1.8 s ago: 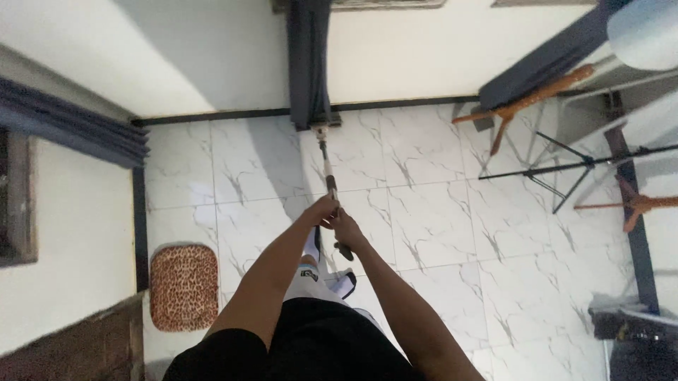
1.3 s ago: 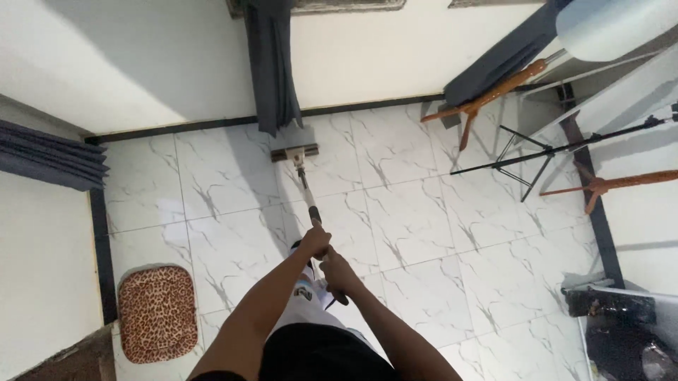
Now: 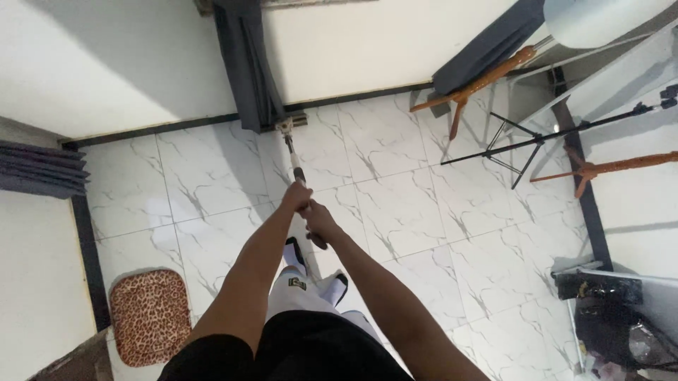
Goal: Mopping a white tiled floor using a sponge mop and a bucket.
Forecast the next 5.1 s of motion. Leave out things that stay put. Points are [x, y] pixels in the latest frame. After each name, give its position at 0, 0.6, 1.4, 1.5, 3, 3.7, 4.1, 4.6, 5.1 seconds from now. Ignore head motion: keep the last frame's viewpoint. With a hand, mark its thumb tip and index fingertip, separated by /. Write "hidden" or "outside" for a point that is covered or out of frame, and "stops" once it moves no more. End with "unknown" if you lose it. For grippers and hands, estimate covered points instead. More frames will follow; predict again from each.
sponge mop: [298, 173] [313, 209] [309, 171] [306, 168] [316, 236] [337, 269] [313, 231] [341, 280] [346, 322]
left hand: [314, 192]/[301, 185] [331, 236]/[313, 220] [321, 191]/[306, 176] [320, 191]/[304, 175] [327, 255]/[310, 234] [345, 308]/[344, 300] [326, 243]/[314, 236] [358, 300]/[346, 288] [361, 330]/[339, 310]
right hand: [303, 210]/[302, 209] [327, 265]/[326, 251] [313, 212]/[313, 207] [312, 214]/[314, 207] [327, 299]/[326, 278] [359, 340]/[365, 316] [319, 280]/[321, 265] [355, 340]/[358, 318] outside/[362, 379]

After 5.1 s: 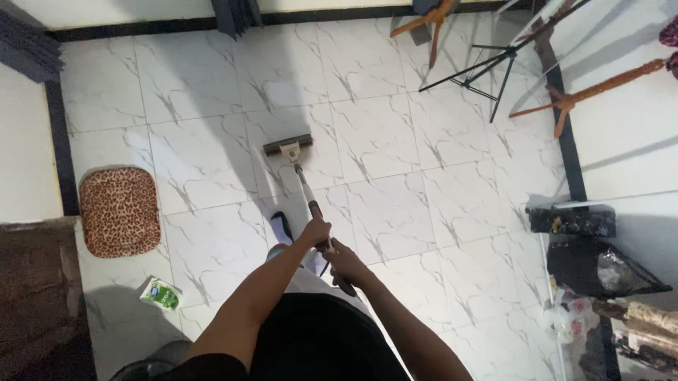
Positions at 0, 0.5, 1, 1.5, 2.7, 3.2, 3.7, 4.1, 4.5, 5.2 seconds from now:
sponge mop: [312, 204] [294, 166] [286, 118] [307, 177] [319, 255] [325, 296] [303, 286] [306, 310] [324, 356] outside
left hand: [330, 223]/[310, 206] [308, 185]/[292, 169] [304, 140]/[292, 128] [328, 202]/[308, 185] [334, 273]/[331, 279] [341, 311]/[336, 317] [332, 325]/[323, 314] [321, 326]/[305, 302] outside/[336, 374] outside
right hand: [323, 251]/[321, 242] [299, 215]/[299, 210] [291, 155]/[291, 150] [319, 227]/[324, 211] [326, 315]/[328, 296] [331, 371]/[337, 348] [302, 348]/[303, 339] outside/[306, 370] outside outside

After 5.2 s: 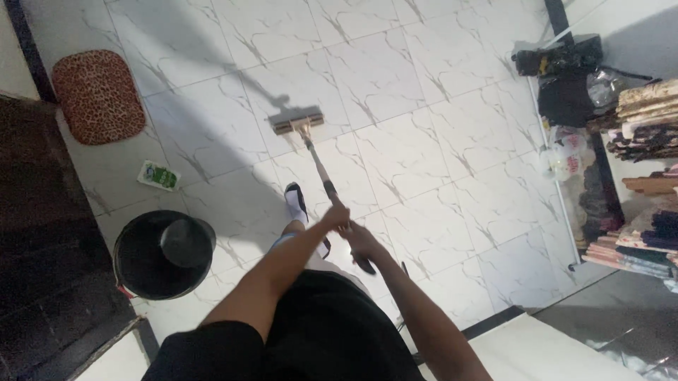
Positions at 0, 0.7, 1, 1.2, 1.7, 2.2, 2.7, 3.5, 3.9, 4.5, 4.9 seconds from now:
sponge mop: [328, 187] [324, 193] [347, 239] [339, 239] [314, 218] [352, 241] [377, 265] [356, 240] [388, 287] [377, 263] [353, 245]
left hand: [350, 222]/[344, 219] [341, 234]/[340, 229] [373, 270]/[368, 277] [354, 280]/[354, 268] [326, 253]/[325, 243] [373, 269]/[367, 275] [402, 306]/[402, 294] [372, 272]/[371, 266] [412, 328]/[410, 323] [395, 296]/[393, 286] [365, 269]/[360, 261]
right hand: [345, 243]/[339, 222] [344, 239]/[343, 234] [369, 293]/[367, 282] [357, 293]/[355, 286] [324, 277]/[326, 263] [374, 302]/[369, 291] [406, 324]/[404, 313] [372, 302]/[368, 296] [420, 354]/[418, 342] [399, 326]/[396, 314] [363, 308]/[364, 295]

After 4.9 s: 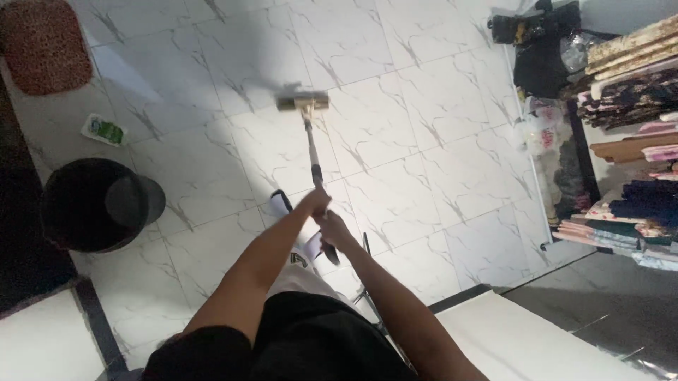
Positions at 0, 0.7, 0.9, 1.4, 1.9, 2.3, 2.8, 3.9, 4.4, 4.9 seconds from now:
sponge mop: [317, 173] [315, 159] [311, 137] [326, 111] [308, 85] [316, 85] [312, 59] [322, 55] [300, 30] [300, 35]
left hand: [330, 204]/[326, 197] [329, 195]/[322, 187] [327, 174]/[316, 160] [351, 144]/[344, 156] [322, 114]/[312, 101] [333, 108]/[316, 102] [333, 77]/[314, 68] [338, 93]/[328, 83] [315, 68]/[302, 60] [318, 70]/[307, 56]
right hand: [319, 228]/[322, 218] [316, 199]/[315, 200] [310, 174]/[307, 178] [335, 147]/[336, 146] [315, 133]/[308, 126] [329, 134]/[316, 122] [320, 102]/[316, 104] [337, 76]/[333, 82] [307, 51]/[308, 60] [305, 66]/[306, 71]

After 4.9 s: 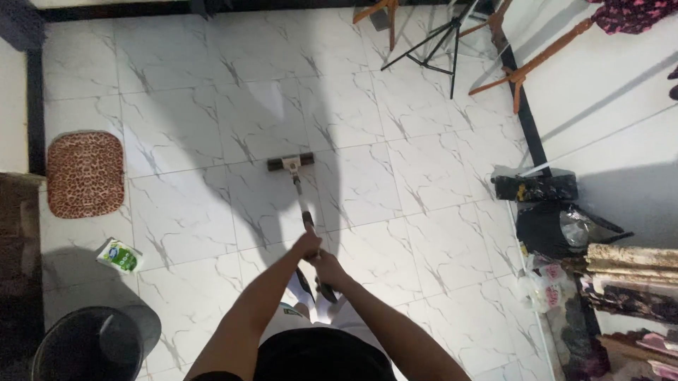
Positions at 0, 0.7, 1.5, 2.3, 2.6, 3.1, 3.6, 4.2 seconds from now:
sponge mop: [307, 219] [304, 212] [286, 176] [296, 180] [291, 167] [302, 187] [288, 165] [284, 152]
left hand: [322, 245]/[312, 228] [310, 246]/[317, 230] [301, 196]/[284, 180] [308, 211]/[306, 202] [302, 197]/[302, 190] [316, 205]/[301, 187] [305, 190]/[288, 173] [296, 182]/[292, 173]
right hand: [309, 257]/[310, 256] [306, 252]/[307, 249] [290, 210]/[292, 207] [301, 208]/[298, 210] [295, 191]/[292, 193] [307, 215]/[304, 215] [292, 192]/[291, 192] [290, 174]/[285, 178]

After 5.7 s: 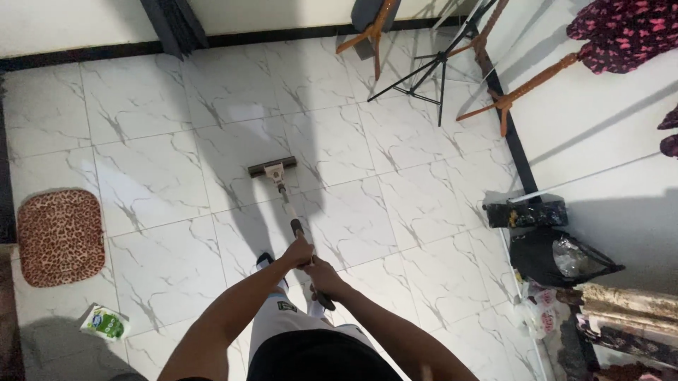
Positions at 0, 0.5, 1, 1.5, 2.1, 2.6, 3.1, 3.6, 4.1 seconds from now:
sponge mop: [296, 225] [294, 217] [287, 202] [291, 206] [281, 194] [284, 187] [272, 170] [287, 188] [272, 156]
left hand: [313, 247]/[301, 235] [312, 246]/[305, 236] [304, 224]/[290, 205] [304, 235]/[291, 211] [297, 213]/[281, 196] [302, 210]/[290, 198] [288, 192]/[273, 178] [303, 215]/[294, 204] [286, 187]/[278, 171]
right hand: [304, 266]/[303, 265] [304, 254]/[299, 254] [293, 236]/[291, 235] [293, 242]/[297, 236] [286, 226]/[285, 225] [294, 214]/[292, 216] [276, 200]/[280, 200] [295, 216]/[295, 214] [276, 181]/[276, 182]

